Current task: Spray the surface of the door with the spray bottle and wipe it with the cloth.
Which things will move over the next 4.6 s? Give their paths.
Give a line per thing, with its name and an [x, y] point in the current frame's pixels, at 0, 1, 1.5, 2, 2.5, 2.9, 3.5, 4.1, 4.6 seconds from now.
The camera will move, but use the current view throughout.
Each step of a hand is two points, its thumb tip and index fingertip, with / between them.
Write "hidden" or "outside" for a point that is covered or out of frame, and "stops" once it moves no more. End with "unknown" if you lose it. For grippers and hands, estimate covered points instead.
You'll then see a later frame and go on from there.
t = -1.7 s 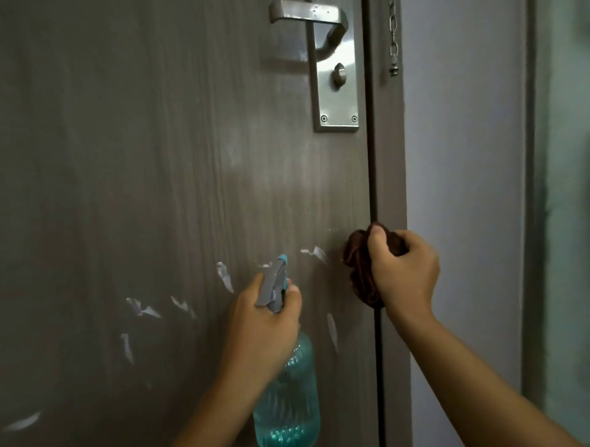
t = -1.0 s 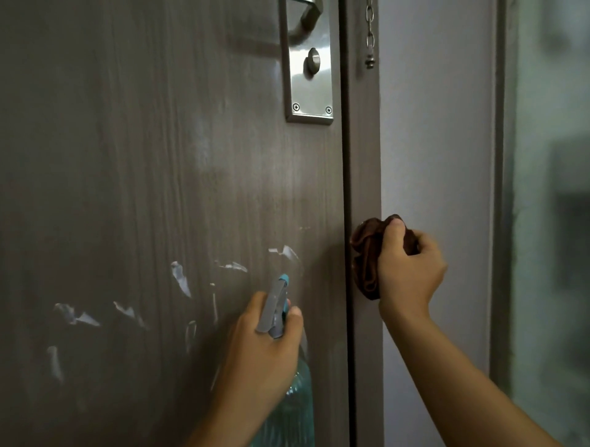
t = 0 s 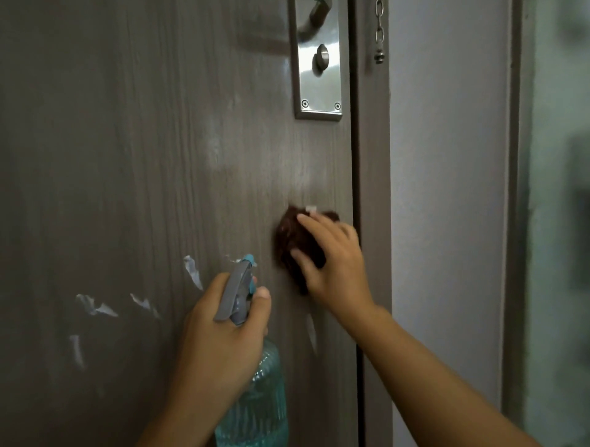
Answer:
teal spray bottle: [260, 373] [245, 408] outside [249, 425] [227, 446] outside [199, 445] [204, 435] [170, 413]
dark brown cloth: [301, 243] [308, 243] [318, 253] [313, 343] [297, 408] [279, 277] [293, 246] [289, 293] [232, 269]
left hand: [261, 287]/[260, 293] [260, 312]/[254, 323] [296, 373]/[296, 376] [254, 333]/[255, 333] [240, 347]/[239, 353] [224, 350]/[221, 356] [213, 342]/[212, 348] [216, 328]/[212, 339] [177, 308]/[175, 308]
right hand: [295, 250]/[303, 217] [305, 250]/[309, 220] [315, 256]/[321, 229] [308, 344]/[315, 317] [288, 414]/[295, 386] [272, 273]/[285, 260] [289, 238]/[303, 226] [286, 286]/[298, 271] [224, 267]/[231, 249]

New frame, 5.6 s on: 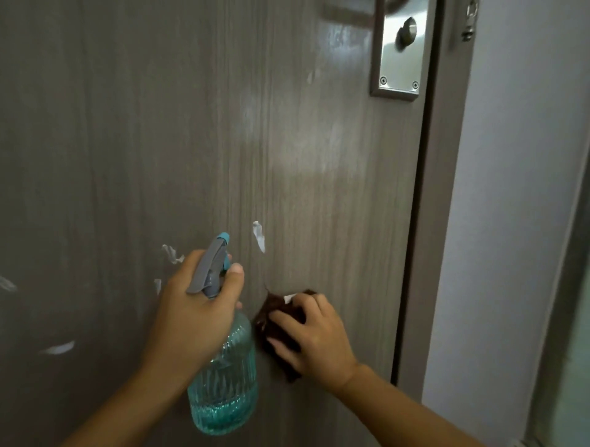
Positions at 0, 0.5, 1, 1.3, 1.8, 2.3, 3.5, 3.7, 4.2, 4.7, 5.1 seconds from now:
teal spray bottle: [228, 352] [228, 348] [241, 359] [262, 357] [260, 352] [271, 349] [271, 344] [273, 344] [252, 354] [235, 363] [227, 378]
dark brown cloth: [282, 330] [307, 223] [290, 279] [301, 250] [289, 266] [301, 269] [282, 262] [312, 245] [319, 259] [338, 244] [293, 309]
left hand: [234, 264]/[234, 265] [233, 262]/[233, 264] [252, 270]/[251, 273] [276, 264]/[274, 257] [260, 270]/[266, 258] [273, 272]/[280, 258] [270, 269]/[271, 250] [271, 268]/[274, 256] [259, 268]/[260, 261] [249, 276]/[248, 271] [244, 285]/[245, 289]
right hand: [271, 331]/[276, 311] [300, 214]/[312, 201] [286, 300]/[295, 254] [286, 257]/[307, 241] [313, 232]/[280, 245] [326, 224]/[299, 230] [282, 253]/[275, 230] [321, 230]/[323, 208] [307, 272]/[307, 255] [333, 243]/[344, 223] [288, 311]/[292, 290]

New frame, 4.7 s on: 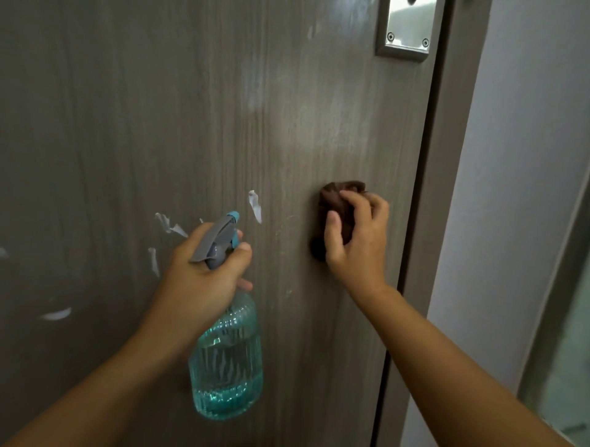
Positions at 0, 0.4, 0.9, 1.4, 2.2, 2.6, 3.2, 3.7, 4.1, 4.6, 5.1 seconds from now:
teal spray bottle: [229, 330] [221, 344] [208, 343] [216, 336] [176, 316] [148, 372] [140, 363] [171, 334] [164, 326] [117, 318] [49, 361]
dark brown cloth: [336, 216] [290, 280] [271, 293] [311, 176] [264, 161] [254, 297] [253, 248] [252, 250] [255, 243] [246, 237] [260, 232]
left hand: [244, 245]/[243, 240] [239, 253]/[240, 258] [227, 257]/[228, 259] [232, 254]/[233, 256] [184, 229]/[184, 228] [175, 280]/[175, 286] [168, 266]/[165, 277] [195, 249]/[187, 262] [195, 242]/[188, 249] [154, 227]/[155, 228] [100, 253]/[101, 264]
right hand: [331, 214]/[344, 194] [284, 282]/[289, 262] [266, 302]/[270, 283] [307, 163]/[317, 144] [256, 144]/[264, 137] [246, 302]/[255, 287] [244, 250]/[260, 223] [248, 247]/[263, 225] [248, 244]/[261, 226] [237, 243]/[253, 222] [252, 232]/[271, 204]

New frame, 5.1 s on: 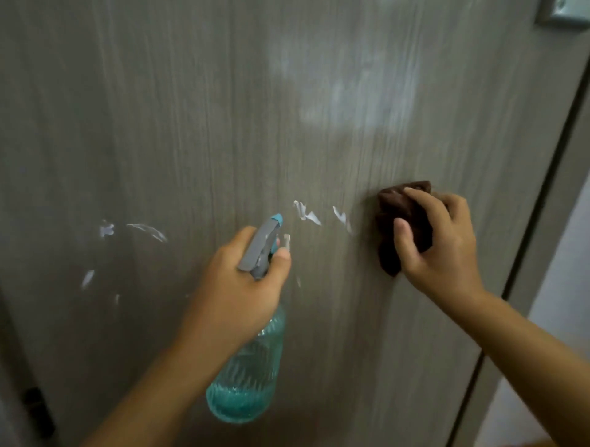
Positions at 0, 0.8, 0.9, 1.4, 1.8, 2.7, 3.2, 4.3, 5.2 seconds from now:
teal spray bottle: [258, 339] [276, 347] [288, 346] [296, 338] [254, 331] [231, 332] [217, 334] [243, 337] [173, 362]
dark brown cloth: [402, 221] [461, 167] [462, 159] [402, 191] [301, 264] [311, 188] [277, 278] [310, 285] [301, 204]
left hand: [285, 242]/[276, 251] [303, 256]/[297, 267] [317, 257]/[310, 267] [314, 249]/[309, 262] [272, 240]/[271, 238] [249, 235]/[245, 241] [236, 238]/[232, 244] [259, 247]/[257, 251] [194, 263]/[190, 278]
right hand: [398, 221]/[411, 192] [478, 160]/[501, 140] [466, 158]/[491, 133] [396, 202]/[413, 168] [292, 278]/[300, 255] [302, 189]/[316, 167] [269, 288]/[277, 268] [307, 296]/[312, 272] [292, 204]/[307, 172]

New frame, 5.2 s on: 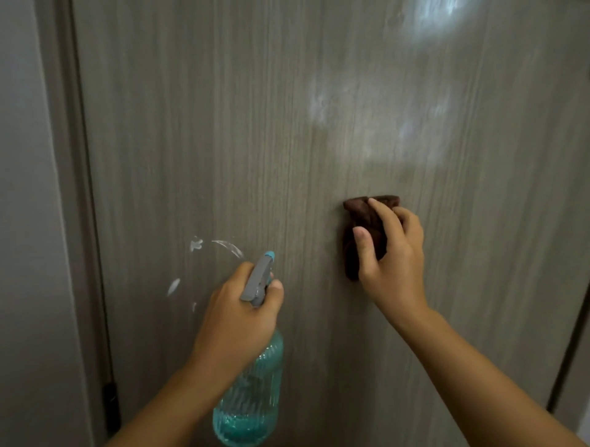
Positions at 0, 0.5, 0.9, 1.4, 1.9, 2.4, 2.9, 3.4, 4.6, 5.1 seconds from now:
teal spray bottle: [257, 364] [200, 344] [167, 374] [158, 373] [165, 380] [184, 381] [215, 388] [196, 369] [118, 344] [132, 339]
dark brown cloth: [367, 230] [261, 327] [282, 249] [297, 220] [300, 343] [313, 421] [349, 350] [282, 263] [198, 260] [216, 319]
left hand: [276, 277]/[271, 290] [220, 254]/[212, 264] [190, 288]/[190, 297] [178, 287]/[176, 295] [188, 289]/[183, 299] [211, 292]/[201, 298] [243, 304]/[233, 307] [209, 279]/[207, 288] [123, 247]/[122, 255] [135, 242]/[136, 255]
right hand: [360, 230]/[373, 202] [250, 339]/[260, 322] [272, 244]/[286, 230] [288, 207]/[309, 200] [291, 333]/[306, 324] [299, 409]/[313, 396] [342, 344]/[355, 331] [283, 246]/[289, 240] [190, 266]/[207, 255] [205, 330]/[220, 317]

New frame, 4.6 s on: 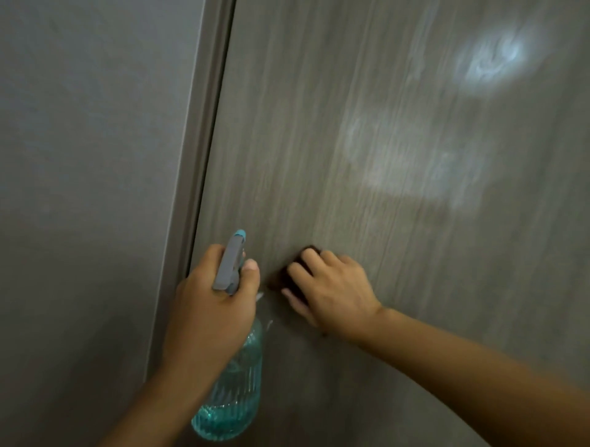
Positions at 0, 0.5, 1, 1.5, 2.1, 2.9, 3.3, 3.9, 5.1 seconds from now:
teal spray bottle: [238, 358] [252, 355] [225, 334] [213, 347] [199, 342] [193, 329] [198, 321] [313, 360] [578, 152]
dark brown cloth: [293, 279] [294, 342] [304, 178] [268, 330] [255, 361] [267, 346] [269, 168] [401, 328] outside
left hand: [250, 258]/[247, 265] [263, 255]/[262, 268] [235, 239]/[230, 252] [234, 244]/[224, 259] [216, 238]/[209, 255] [202, 220]/[198, 238] [215, 216]/[207, 236] [335, 256]/[329, 270] [559, 115]/[552, 107]
right hand: [286, 284]/[301, 275] [282, 352]/[298, 340] [296, 159]/[316, 159] [258, 326]/[275, 315] [235, 336]/[252, 328] [249, 331]/[271, 326] [259, 141]/[280, 147] [394, 300]/[400, 294] [560, 143]/[561, 149]

